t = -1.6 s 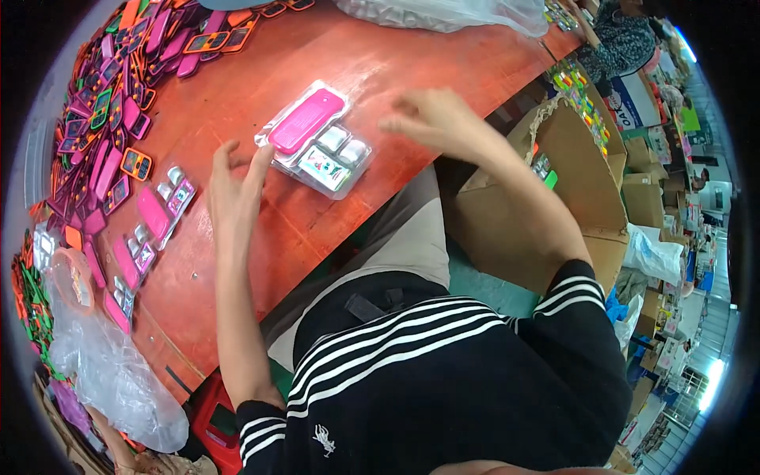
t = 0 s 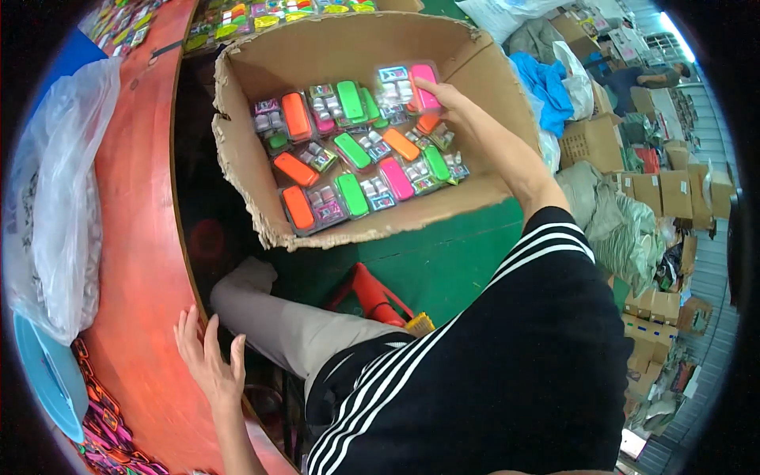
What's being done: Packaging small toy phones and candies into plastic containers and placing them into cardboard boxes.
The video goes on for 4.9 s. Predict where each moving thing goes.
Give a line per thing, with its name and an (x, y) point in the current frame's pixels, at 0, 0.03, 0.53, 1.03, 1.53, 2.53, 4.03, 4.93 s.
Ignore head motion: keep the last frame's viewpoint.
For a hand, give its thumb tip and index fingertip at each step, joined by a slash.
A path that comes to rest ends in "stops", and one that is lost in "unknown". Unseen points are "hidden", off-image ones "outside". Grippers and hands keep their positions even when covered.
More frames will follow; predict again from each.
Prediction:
pink toy phone and candy pack: (407, 89) (409, 90) (386, 97) (383, 99) (396, 88) hidden hidden hidden
pink toy phone and candy pack: outside outside outside outside outside outside (235, 470) hidden
right hand: (412, 79)/(411, 90) (413, 81)/(414, 92) (386, 89)/(402, 101) (389, 86)/(402, 97) (409, 84)/(415, 89) (192, 464)/(180, 448) (205, 449)/(198, 436) (237, 464)/(253, 470)

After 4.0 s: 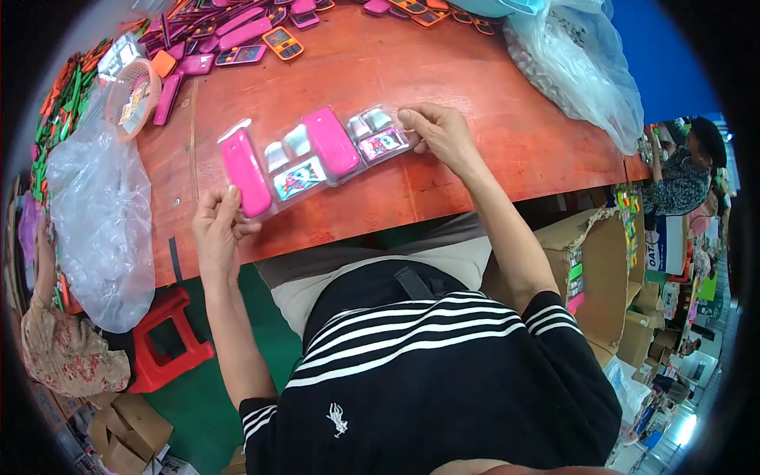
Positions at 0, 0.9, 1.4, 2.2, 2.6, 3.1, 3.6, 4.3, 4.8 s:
pink toy phone and candy pack: (271, 167) (347, 149) (368, 140) (493, 175) (590, 232) (569, 333) (556, 326) (559, 321) hidden
left hand: (230, 184)/(234, 196) (367, 217)/(373, 230) (361, 187)/(376, 195) (393, 150)/(379, 164) (508, 180)/(492, 190) (495, 218)/(518, 192) (497, 218)/(499, 189) (498, 218)/(504, 192) (524, 222)/(529, 203)
right hand: (399, 117)/(398, 112) (346, 144)/(300, 159) (390, 150)/(387, 127) (444, 171)/(440, 144) (562, 232)/(559, 214) (579, 333)/(575, 331) (562, 326)/(559, 328) (570, 326)/(562, 335) (583, 168)/(587, 155)

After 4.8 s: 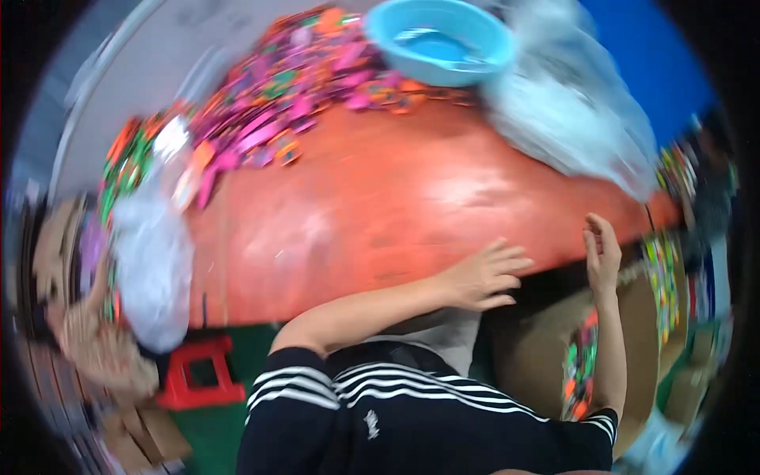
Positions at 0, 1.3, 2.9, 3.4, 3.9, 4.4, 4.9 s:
stack of clear plastic trays: hidden hidden (297, 228) (300, 226) (225, 294) (222, 307) (224, 306)
clear plastic tray: hidden hidden hidden hidden (250, 210) (210, 226) (201, 227)
left hand: (507, 303)/(513, 283) (174, 197)/(172, 170) (296, 254)/(305, 230) (295, 252)/(304, 219) (202, 305)/(219, 285) (197, 322)/(215, 302) (202, 322)/(220, 302)
right hand: (587, 232)/(590, 216) (474, 227)/(476, 202) (290, 276)/(304, 259) (301, 256)/(301, 257) (250, 226)/(257, 224) (199, 235)/(208, 234) (210, 222)/(214, 216)

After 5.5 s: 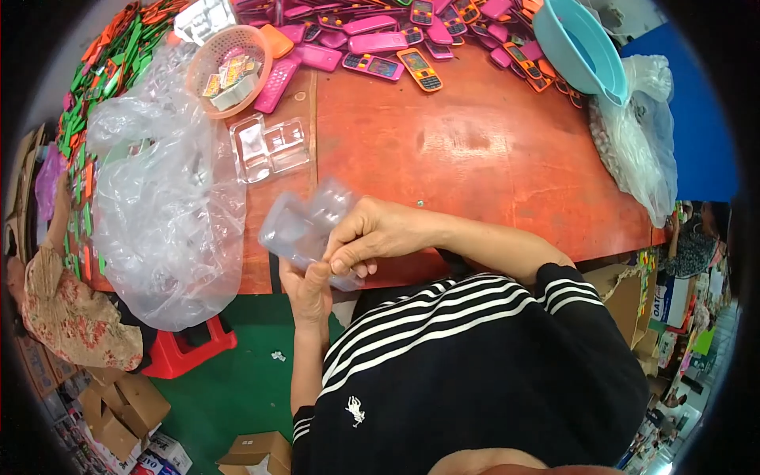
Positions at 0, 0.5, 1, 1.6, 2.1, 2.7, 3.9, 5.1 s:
stack of clear plastic trays: (309, 233) (306, 239) (339, 204) (356, 211) (357, 214) (350, 217) hidden (344, 231)
orange toy phone: (419, 69) (419, 69) (419, 69) (419, 69) (419, 66) (437, 111) (408, 121) (408, 121)
left hand: (316, 264)/(300, 225) (296, 275)/(284, 231) (336, 243)/(321, 202) (349, 239)/(325, 195) (351, 239)/(330, 200) (334, 239)/(329, 206) unknown
right hand: (331, 270)/(332, 273) (320, 151)/(337, 151) (362, 268)/(364, 251) (410, 147)/(428, 151) (413, 78)/(431, 69) (453, 108)/(435, 114) (399, 88)/(414, 81) (327, 73)/(342, 62)

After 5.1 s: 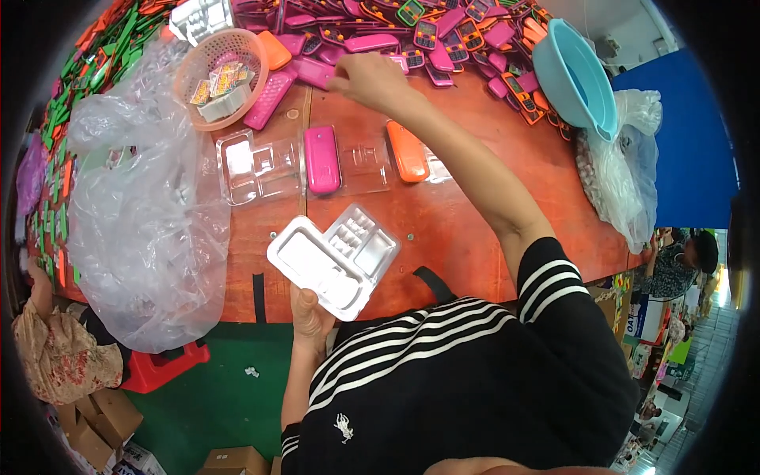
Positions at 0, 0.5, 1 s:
pink toy phone: (316, 74) (334, 58) (244, 163)
right hand: (326, 89)/(342, 77) (350, 72)/(350, 45) (240, 139)/(220, 122)

